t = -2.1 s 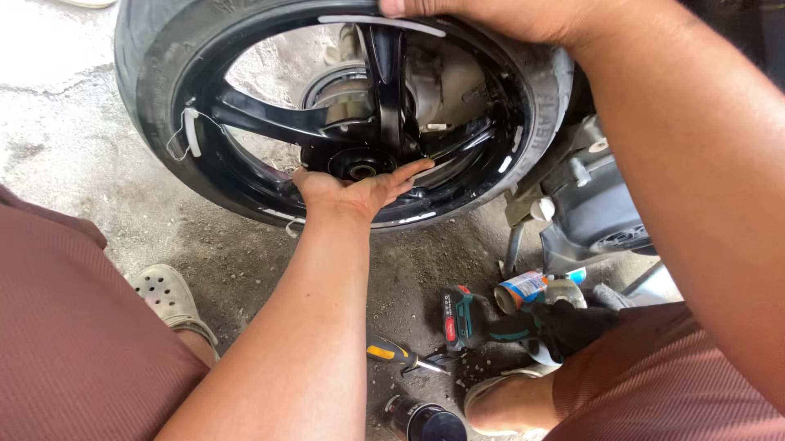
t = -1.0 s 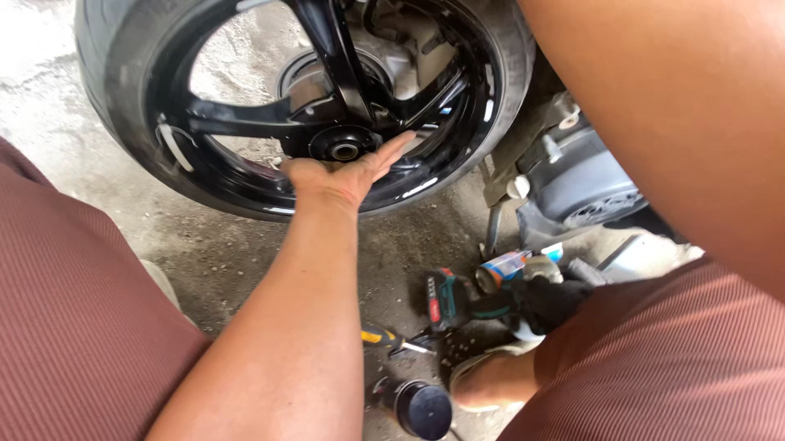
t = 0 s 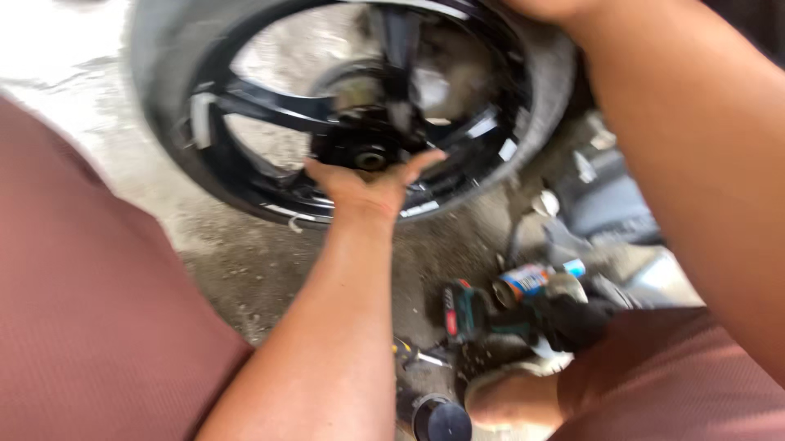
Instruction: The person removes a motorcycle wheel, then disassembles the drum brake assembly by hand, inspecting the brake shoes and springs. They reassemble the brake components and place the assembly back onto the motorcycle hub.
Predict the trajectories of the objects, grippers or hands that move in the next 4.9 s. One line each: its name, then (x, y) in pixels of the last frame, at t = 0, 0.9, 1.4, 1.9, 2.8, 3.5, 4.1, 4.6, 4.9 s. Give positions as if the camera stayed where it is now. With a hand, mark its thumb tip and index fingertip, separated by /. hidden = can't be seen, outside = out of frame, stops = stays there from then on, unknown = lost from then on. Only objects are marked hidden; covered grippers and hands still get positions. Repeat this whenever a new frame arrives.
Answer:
black motorcycle wheel with tire: (363, 123) (388, 121) (376, 125) (373, 127) (387, 120) (377, 123) (385, 116) (399, 108) (380, 127)
left hand: (301, 159)/(359, 138) (342, 94)/(391, 113) (326, 100)/(378, 106) (331, 98)/(375, 111) (349, 97)/(379, 117) (301, 128)/(370, 124) (350, 80)/(380, 108) (369, 85)/(354, 139) (328, 105)/(373, 117)

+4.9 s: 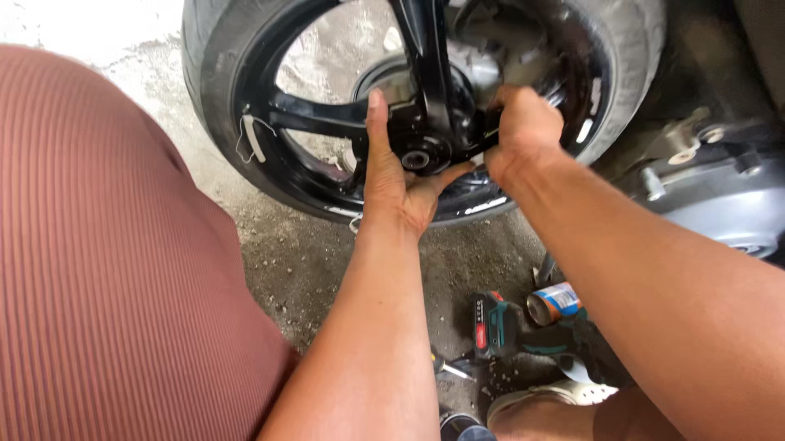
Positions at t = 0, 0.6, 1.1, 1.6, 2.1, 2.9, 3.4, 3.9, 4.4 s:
black motorcycle wheel with tire: (421, 123) (431, 110) (442, 106) (434, 109) (450, 115) (436, 107) (451, 121) (406, 114) (363, 50)
left hand: (373, 96)/(413, 112) (378, 98)/(419, 108) (331, 10)/(321, 77) (312, 63)/(333, 73) (311, 67)/(337, 82) (307, 66)/(335, 74) (334, 52)/(358, 67) (298, 96)/(327, 120) (349, 135)/(349, 150)
right hand: (497, 93)/(499, 90) (498, 84)/(493, 85) (550, 62)/(534, 72) (546, 66)/(533, 72) (553, 69)/(539, 75) (536, 29)/(535, 60) (556, 94)/(542, 104) (479, 73)/(488, 79) (514, 132)/(504, 131)

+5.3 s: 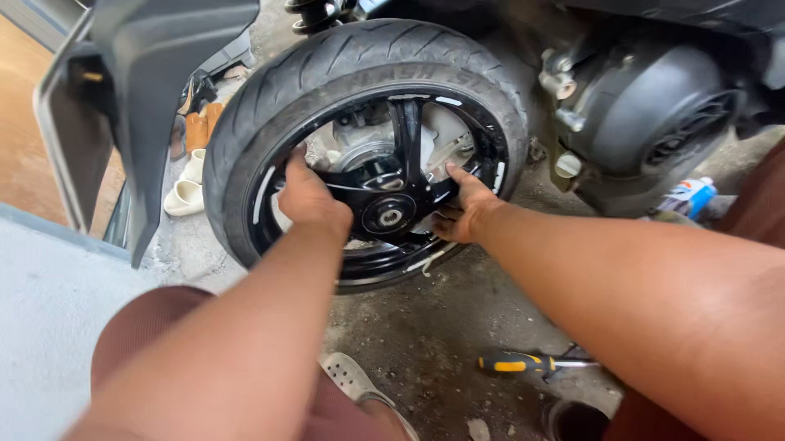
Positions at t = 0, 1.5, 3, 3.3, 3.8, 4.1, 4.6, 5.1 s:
black motorcycle wheel with tire: (383, 186) (357, 211) (353, 206) (374, 223) (390, 220) (382, 212) (365, 207) (385, 196)
left hand: (299, 143)/(313, 157) (279, 227)/(295, 230) (281, 212)/(296, 210) (300, 244)/(318, 232) (377, 234)/(390, 228) (384, 229)/(394, 223) (343, 209)/(347, 204) (379, 213)/(354, 186)
right hand: (451, 163)/(445, 190) (426, 164)/(427, 166) (426, 160)/(424, 163) (421, 162)/(424, 165) (444, 166)/(446, 167) (433, 163)/(441, 166) (418, 183)/(432, 180) (392, 215)/(377, 173)

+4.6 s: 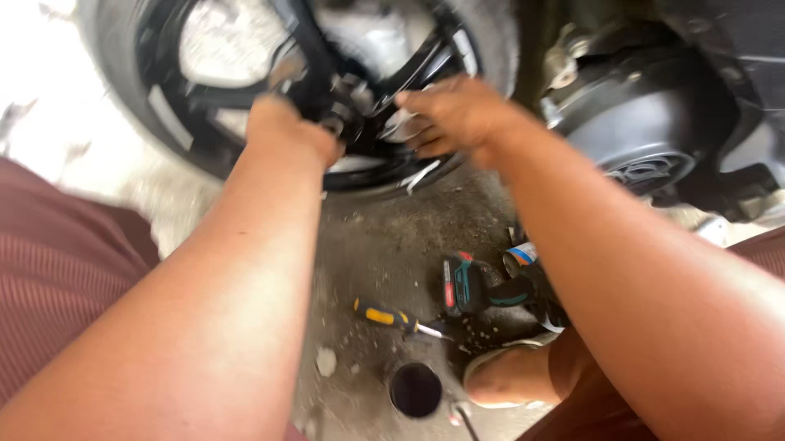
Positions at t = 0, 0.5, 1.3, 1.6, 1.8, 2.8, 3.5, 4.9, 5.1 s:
black motorcycle wheel with tire: (321, 88) (351, 93) (337, 96) (328, 141) (332, 188) (265, 257) (166, 224) (148, 187) (65, 175)
left hand: (292, 76)/(299, 77) (333, 107)/(319, 61) outside (316, 39)/(290, 46) (296, 88)/(269, 97) (95, 78)/(114, 84) (100, 129)/(6, 111) (108, 108)/(29, 49) (38, 87)/outside
right hand: (397, 90)/(412, 100) (349, 116)/(353, 58) (432, 43)/(434, 91) (404, 109)/(402, 116) (380, 144)/(383, 149) (286, 197)/(314, 198) (288, 255)/(294, 253) (64, 58)/(82, 99) outside

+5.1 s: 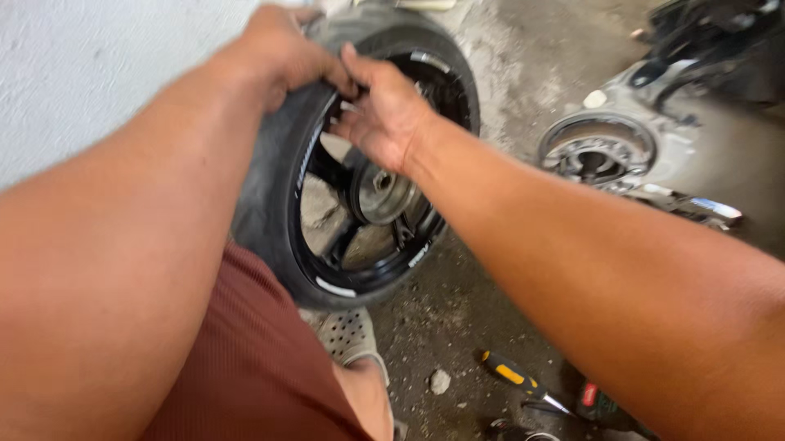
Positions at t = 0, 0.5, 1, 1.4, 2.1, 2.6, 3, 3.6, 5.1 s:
black motorcycle wheel with tire: (361, 169) (228, 153) (125, 217) (125, 217) hidden hidden hidden hidden hidden
drum brake shoes with springs: (597, 154) (597, 154) (597, 154) (597, 154) (562, 194) (555, 190) stops
left hand: (355, 89)/(334, 43) (160, 105)/(136, 67) (157, 138)/(128, 97) (450, 255)/(440, 235) (542, 135)/(541, 185) (540, 144)/(533, 176) (537, 142)/(519, 173) (534, 142)/(532, 174) (538, 144)/(528, 174)
right hand: (347, 45)/(324, 68) (180, 45)/(189, 50) (379, 201)/(363, 191) (500, 234)/(475, 220) (589, 186)/(569, 216) (568, 163)/(540, 190) (567, 159)/(541, 188) (565, 158)/(539, 183) (572, 146)/(540, 172)

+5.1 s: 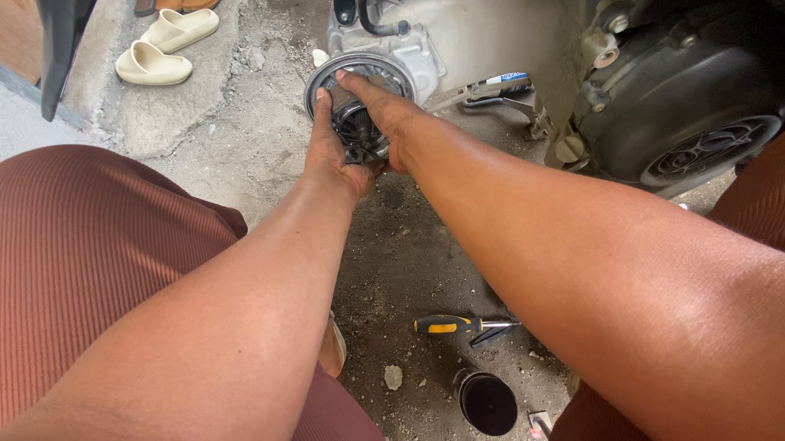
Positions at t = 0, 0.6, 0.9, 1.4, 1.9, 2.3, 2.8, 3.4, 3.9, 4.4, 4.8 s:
drum brake shoes with springs: (359, 116) (360, 117) (362, 115) (359, 118) (361, 114) (358, 116) (361, 116) (365, 121) (367, 115) (364, 120) (362, 133)
left hand: (316, 90)/(349, 117) (315, 88)/(349, 114) (320, 85)/(356, 116) (317, 87)/(361, 113) (320, 88)/(354, 119) (321, 86)/(348, 116) (320, 84)/(329, 119) (349, 114)/(342, 90) (346, 116)/(345, 81) (339, 123)/(345, 100) (333, 139)/(331, 111)
right hand: (339, 72)/(353, 110) (339, 70)/(354, 107) (345, 65)/(355, 108) (344, 68)/(352, 106) (344, 67)/(352, 106) (345, 64)/(345, 114) (373, 79)/(375, 118) (384, 136)/(383, 136) (387, 130)/(392, 133) (387, 128)/(385, 131) (382, 130)/(385, 132)

